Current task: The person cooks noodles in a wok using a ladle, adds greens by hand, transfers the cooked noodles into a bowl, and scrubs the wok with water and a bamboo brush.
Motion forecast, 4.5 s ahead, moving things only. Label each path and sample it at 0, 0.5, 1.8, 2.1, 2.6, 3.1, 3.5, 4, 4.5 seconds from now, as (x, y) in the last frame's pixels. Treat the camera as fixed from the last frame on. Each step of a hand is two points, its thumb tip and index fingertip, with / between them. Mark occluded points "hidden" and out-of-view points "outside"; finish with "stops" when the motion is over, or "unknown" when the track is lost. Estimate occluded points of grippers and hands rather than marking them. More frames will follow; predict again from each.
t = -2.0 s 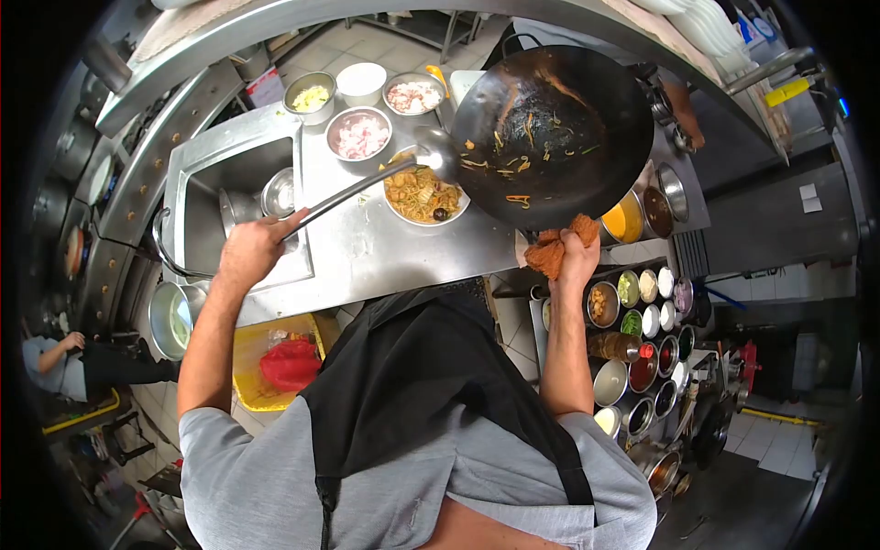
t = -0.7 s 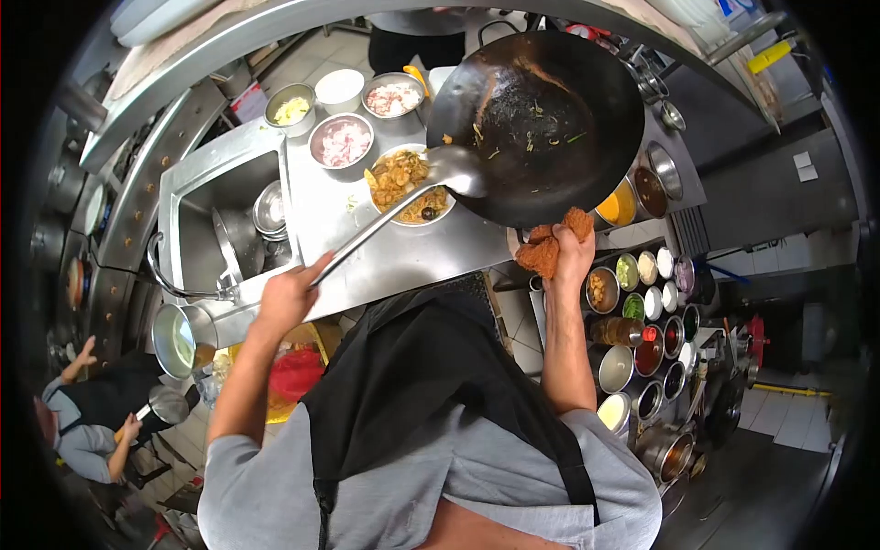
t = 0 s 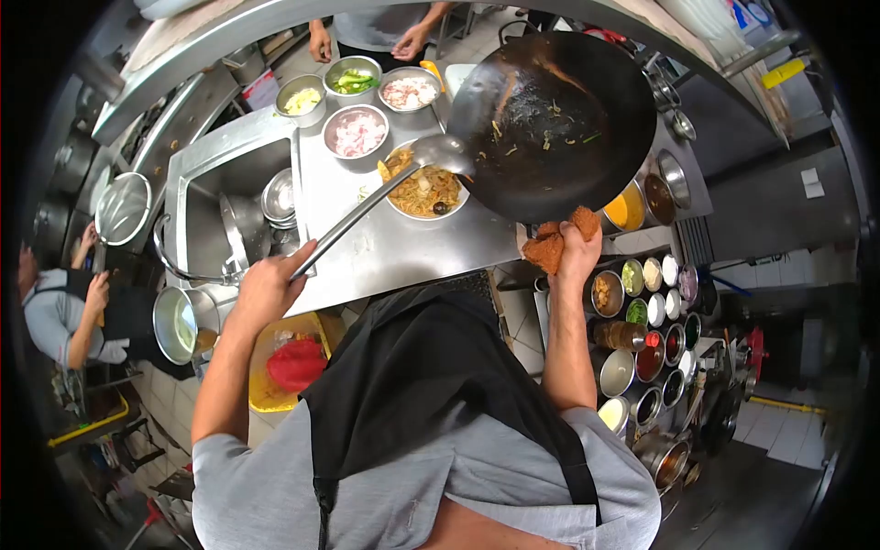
large black wok: (553, 126) (554, 125) (582, 532) (531, 548) (541, 537) (550, 533) stops
long steel ladle with wooden handle: (371, 201) (380, 204) (562, 388) (568, 420) (616, 511) outside outside outside outside
orange cloth: (554, 243) (559, 239) outside outside (522, 527) (536, 512) (412, 487) (339, 438) hidden
left hand: (303, 281)/(316, 241) (307, 273)/(325, 235) (470, 411)/(502, 386) (490, 430)/(518, 412) (574, 486)/(592, 487) (583, 508)/(580, 513) outside outside outside
right hand: (566, 224)/(575, 213) (570, 220)/(579, 212) outside outside (525, 535)/(527, 529) (543, 523)/(537, 516) (412, 503)/(408, 496) (339, 457)/(338, 449) (325, 424)/(326, 417)

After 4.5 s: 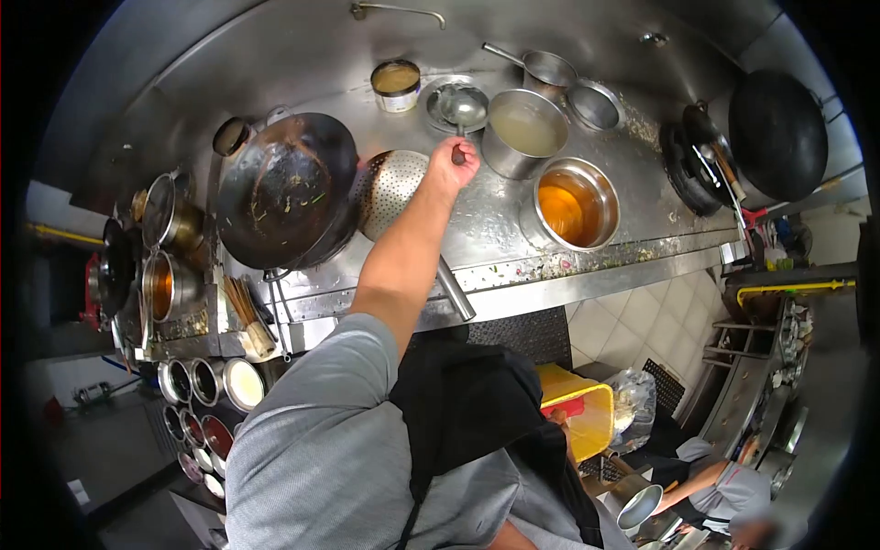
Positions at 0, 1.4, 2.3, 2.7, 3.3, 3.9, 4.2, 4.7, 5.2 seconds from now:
long steel ladle with wooden handle: (461, 128) (220, 239) (451, 140) (298, 212) (214, 259) (388, 29) (352, 60) (329, 105) (333, 127)
orange cloth: hidden (510, 406) (473, 368) (450, 345) (362, 324) stops
left hand: (465, 140)/(460, 142) (243, 309)/(220, 280) (452, 151)/(449, 155) (291, 256)/(300, 247) (237, 337)/(223, 305) (367, 78)/(357, 48) (295, 160)/(290, 120) (294, 156)/(303, 109) (319, 174)/(317, 132)
right hand: (547, 415)/(545, 412) (500, 402)/(504, 401) (544, 433)/(547, 433) (442, 347)/(459, 325) (372, 335)/(396, 306) (512, 398)/(525, 392) (520, 393)/(529, 388) (536, 350)/(547, 340) (542, 379)/(553, 370)

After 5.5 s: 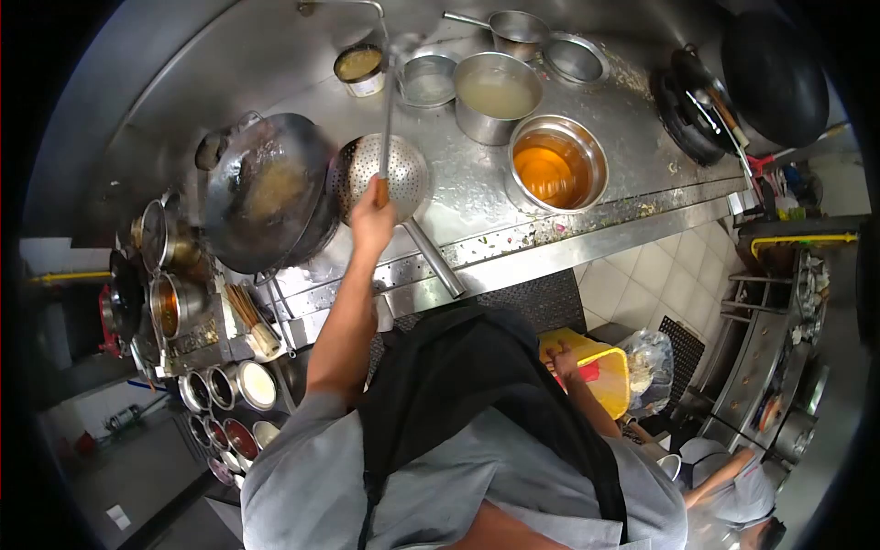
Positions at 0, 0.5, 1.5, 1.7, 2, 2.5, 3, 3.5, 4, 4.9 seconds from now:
long steel ladle with wooden handle: (386, 124) (428, 101) (185, 340) (176, 351) (157, 344) (201, 307) (198, 316) (199, 303) (199, 298) (194, 303)
bamboo wok brush: (252, 319) (252, 319) (252, 319) (252, 319) (244, 328) (251, 215) (267, 203) (278, 201) (241, 171) (235, 153)
left hand: (390, 202)/(376, 177) (431, 102)/(429, 105) (197, 359)/(200, 330) (200, 379)/(202, 351) (191, 385)/(189, 355) (223, 340)/(229, 319) (218, 338)/(221, 331) (219, 333)/(228, 316) (226, 338)/(236, 320) (221, 352)/(224, 329)
right hand: (545, 349)/(558, 339) (559, 392)/(564, 384) (258, 342)/(253, 319) (263, 343)/(261, 322) (251, 330)/(257, 331) (268, 252)/(270, 211) (270, 210)/(273, 186) (285, 204)/(286, 186) (254, 189)/(260, 166) (245, 181)/(255, 155)

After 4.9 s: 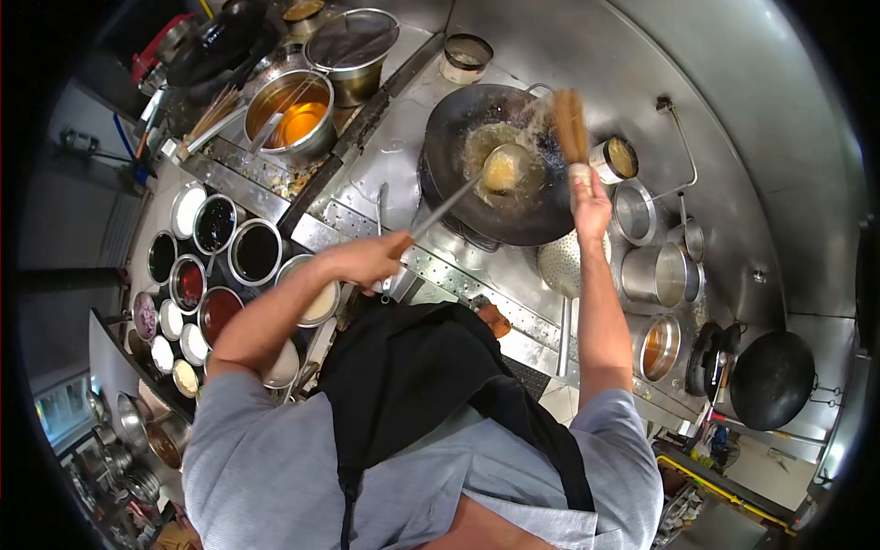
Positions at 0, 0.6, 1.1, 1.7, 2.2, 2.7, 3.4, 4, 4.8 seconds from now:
long steel ladle with wooden handle: (448, 205) (414, 168) (417, 177) (407, 146) (554, 229) (656, 359) (650, 366) stops
bamboo wok brush: (572, 137) (534, 175) (563, 172) (587, 195) (616, 301) (645, 453) (601, 275) (560, 193) (560, 173)
left hand: (395, 270)/(408, 245) (326, 174)/(319, 172) (323, 177)/(317, 174) (325, 209)/(317, 209) (459, 313)/(449, 316) (617, 378)/(611, 374) (543, 311)/(545, 269) (531, 211)/(535, 193) (541, 197)/(536, 180)
right hand: (574, 179)/(590, 171) (545, 210)/(556, 199) (566, 212)/(569, 203) (582, 235)/(593, 223) (587, 335)/(597, 323) (614, 462)/(619, 456) (564, 354)/(583, 351) (484, 259)/(499, 238) (478, 246)/(475, 248)

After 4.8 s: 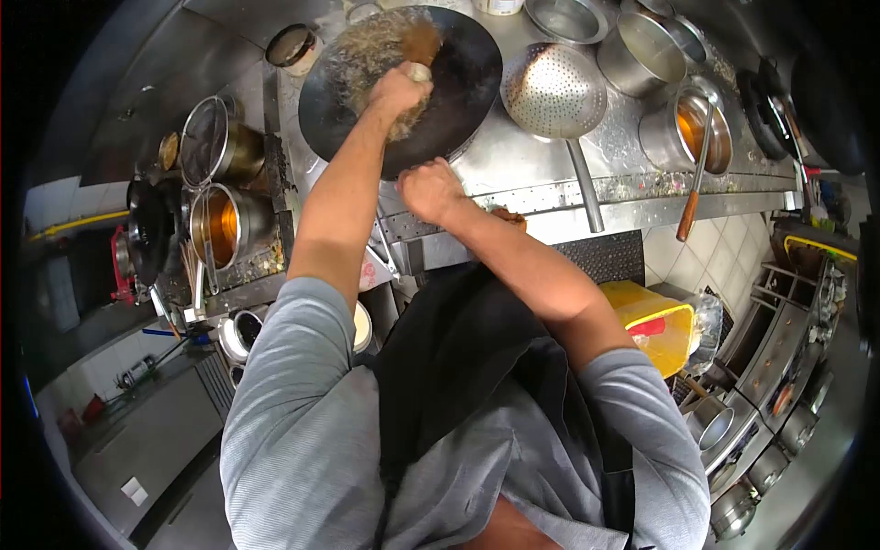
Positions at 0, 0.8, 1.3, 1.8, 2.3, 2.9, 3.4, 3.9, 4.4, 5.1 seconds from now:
large black wok: (400, 91) (400, 89) (402, 90) (401, 92) (399, 90) (396, 92) (400, 93) (400, 96) (401, 94) (404, 122)
bamboo wok brush: (419, 55) (410, 137) (398, 142) (399, 99) (403, 122) (408, 92) (375, 88) (319, 75) (343, 84) (274, 143)
left hand: (429, 89)/(415, 80) (381, 160)/(391, 122) (380, 157)/(392, 127) (381, 104)/(384, 88) (386, 116)/(396, 96) (396, 115)/(401, 97) (375, 102)/(365, 100) (309, 103)/(309, 97) (332, 114)/(334, 98) (277, 202)/(258, 182)
right hand: (405, 187)/(410, 188) (413, 189)/(416, 193) (404, 191)/(417, 193) (405, 189)/(415, 190) (405, 191)/(415, 191) (401, 189)/(411, 189) (401, 192)/(411, 191) (396, 191)/(404, 194) (396, 193)/(406, 195) (417, 234)/(431, 233)

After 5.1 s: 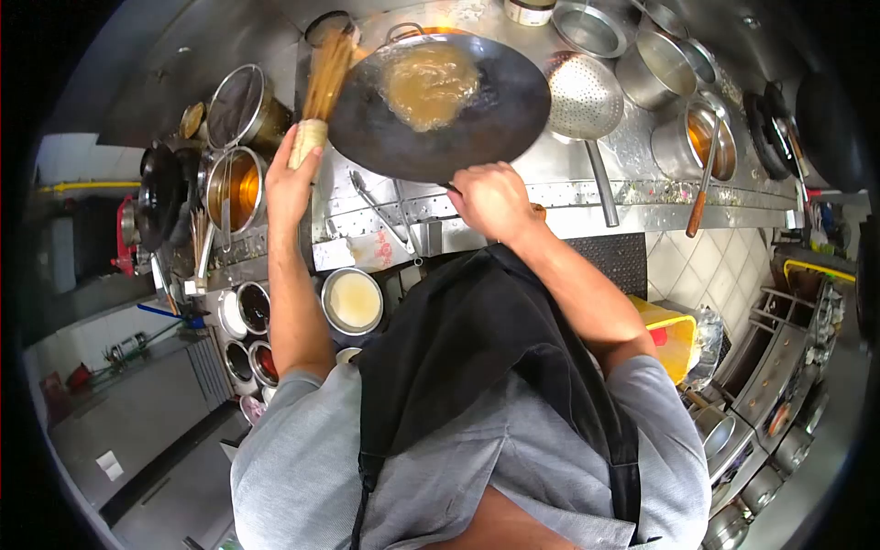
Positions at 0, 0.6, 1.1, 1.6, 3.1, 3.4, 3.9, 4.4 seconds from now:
large black wok: (439, 106) (436, 105) (449, 81) (430, 96) (432, 79) stops
long steel ladle with wooden handle: (710, 161) (710, 161) (710, 161) (710, 161) (615, 56) (632, 51) (634, 74) (606, 84)
bamboo wok brush: (320, 99) (318, 181) (346, 207) stops
left hand: (319, 149)/(299, 132) (326, 210)/(314, 201) (378, 231)/(358, 220) (404, 248)/(406, 240) (437, 332)/(436, 328) (453, 298)/(453, 294) (467, 155)/(459, 154) (440, 217)/(435, 195)
right hand: (453, 195)/(467, 195) (449, 200)/(471, 204) (475, 179)/(489, 191) (432, 184)/(445, 181) (619, 72)/(617, 76) (649, 60)/(643, 60) (702, 121)/(659, 112) (648, 144)/(631, 121)

